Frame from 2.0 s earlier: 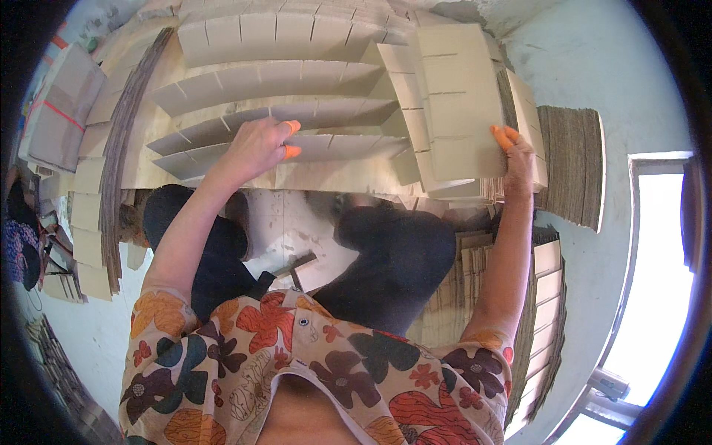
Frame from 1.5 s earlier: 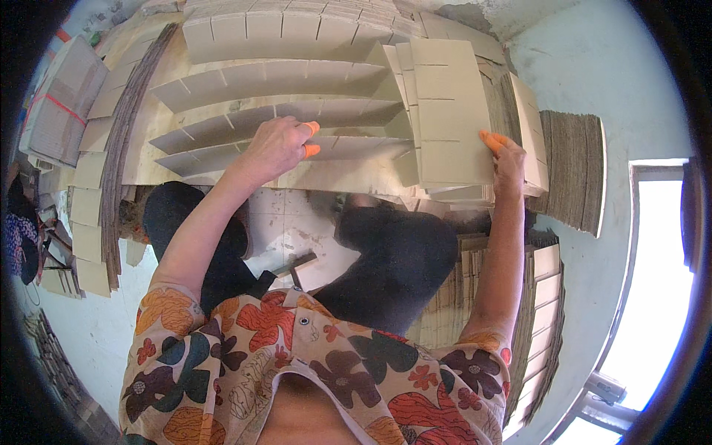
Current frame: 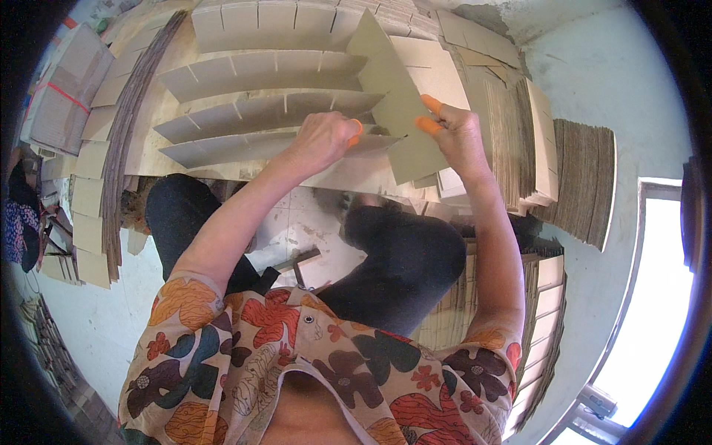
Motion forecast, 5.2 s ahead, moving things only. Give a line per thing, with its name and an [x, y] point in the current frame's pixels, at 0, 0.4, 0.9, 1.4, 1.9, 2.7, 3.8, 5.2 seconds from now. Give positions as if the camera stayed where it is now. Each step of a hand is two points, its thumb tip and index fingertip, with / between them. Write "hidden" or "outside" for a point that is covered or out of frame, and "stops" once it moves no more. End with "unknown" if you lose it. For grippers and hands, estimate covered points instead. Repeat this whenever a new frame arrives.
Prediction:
cardboard partition grid: [278, 109] [278, 110] [284, 110] [283, 110] [262, 110] [262, 109] [267, 108] [289, 114]
slotted cardboard strip: [394, 100] [375, 109] stops
slotted cardboard strip: [436, 87] [436, 87] [445, 118] [477, 104] [352, 96] [347, 84] [338, 95] [340, 112]
slotted cardboard strip: hidden hidden hidden [423, 101] [423, 101] [423, 101] [423, 101] [458, 125]
left hand: [349, 137]/[347, 135] [353, 140]/[352, 134] [319, 139]/[317, 114] [310, 140]/[305, 116] [305, 144]/[305, 138] [320, 143]/[317, 140] [318, 142]/[316, 141] [301, 146]/[299, 128]
right hand: [419, 124]/[424, 101] [405, 130]/[407, 128] [468, 134]/[477, 133] [504, 121]/[506, 121] [407, 103]/[422, 72] [396, 93]/[404, 67] [364, 113]/[368, 95] [474, 133]/[480, 139]

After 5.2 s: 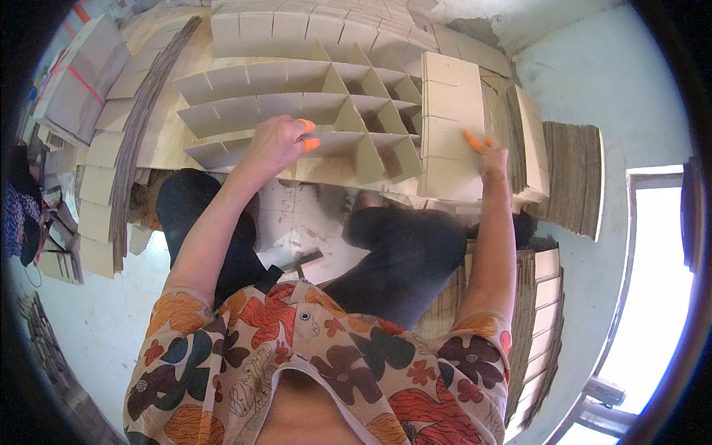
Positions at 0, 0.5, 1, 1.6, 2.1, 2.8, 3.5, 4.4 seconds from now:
cardboard partition grid: [300, 113] [295, 115] [265, 112] [259, 111] [260, 111] [261, 112] [275, 109] [294, 119]
slotted cardboard strip: [452, 125] [486, 99] [319, 82] [306, 81] [311, 83] [311, 83] [302, 96] [290, 102]
left hand: [311, 143]/[309, 127] [295, 138]/[290, 121] [288, 140]/[287, 136] [296, 139]/[294, 137] [295, 141]/[292, 138] [293, 140]/[293, 136] [295, 141]/[291, 140] [295, 144]/[293, 134]
right hand: [466, 135]/[473, 141] [507, 111]/[510, 111] [352, 75]/[358, 48] [339, 77]/[344, 57] [343, 77]/[345, 53] [339, 87]/[343, 67] [321, 100]/[322, 75] [386, 117]/[396, 105]

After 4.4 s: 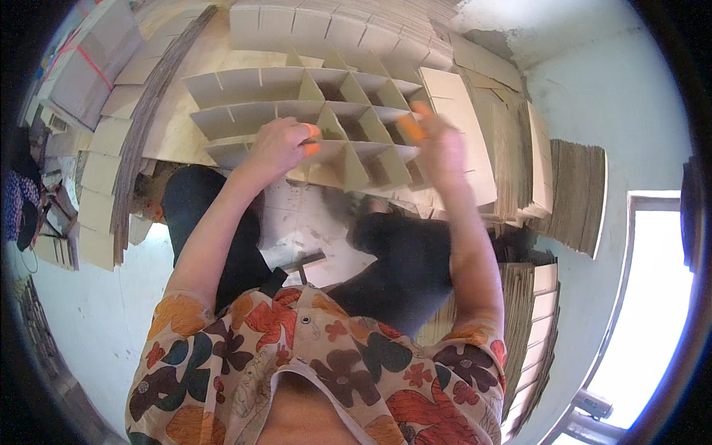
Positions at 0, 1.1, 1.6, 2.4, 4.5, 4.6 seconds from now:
cardboard partition grid: [314, 120] [300, 120] [272, 119] [276, 120] [297, 119] [297, 118]
slotted cardboard strip: [463, 131] [469, 103] [314, 99] [289, 106] [285, 119] [285, 119]
slotted cardboard strip: hidden [397, 131] [397, 131] [397, 131] [478, 72] [462, 67]
left hand: [313, 146]/[312, 135] [272, 148]/[268, 126] [264, 151]/[267, 142] [265, 145]/[267, 141] [236, 152]/[226, 127] [235, 152]/[227, 128]
right hand: [407, 127]/[417, 116] [492, 118]/[492, 116] [342, 98]/[354, 62] [306, 99]/[300, 75] [511, 100]/[519, 89] [505, 92]/[515, 78]

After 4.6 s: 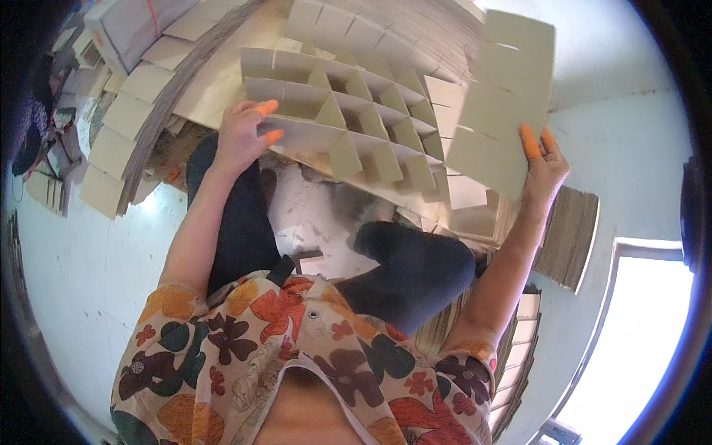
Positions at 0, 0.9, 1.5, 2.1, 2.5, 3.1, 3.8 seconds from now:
cardboard partition grid: [339, 115] [339, 115] [336, 106] [353, 97] [358, 88] [309, 78] [156, 70]
slotted cardboard strip: [502, 103] [274, 85] [269, 96] hidden hidden hidden hidden
slotted cardboard strip: [447, 131] [447, 131] [447, 131] [450, 137] [457, 144] [541, 153] [457, 110]
left hand: [273, 131]/[273, 106] [278, 128]/[279, 120] [277, 128]/[278, 117] [301, 104]/[333, 57] [317, 73]/[358, 37] [301, 83]/[319, 72] [262, 92]/[255, 74]
right hand: [525, 130]/[534, 120] [310, 89]/[315, 62] [287, 111]/[298, 109] [461, 132]/[487, 136] [469, 154]/[476, 154] [547, 165]/[535, 150] [488, 127]/[492, 115]

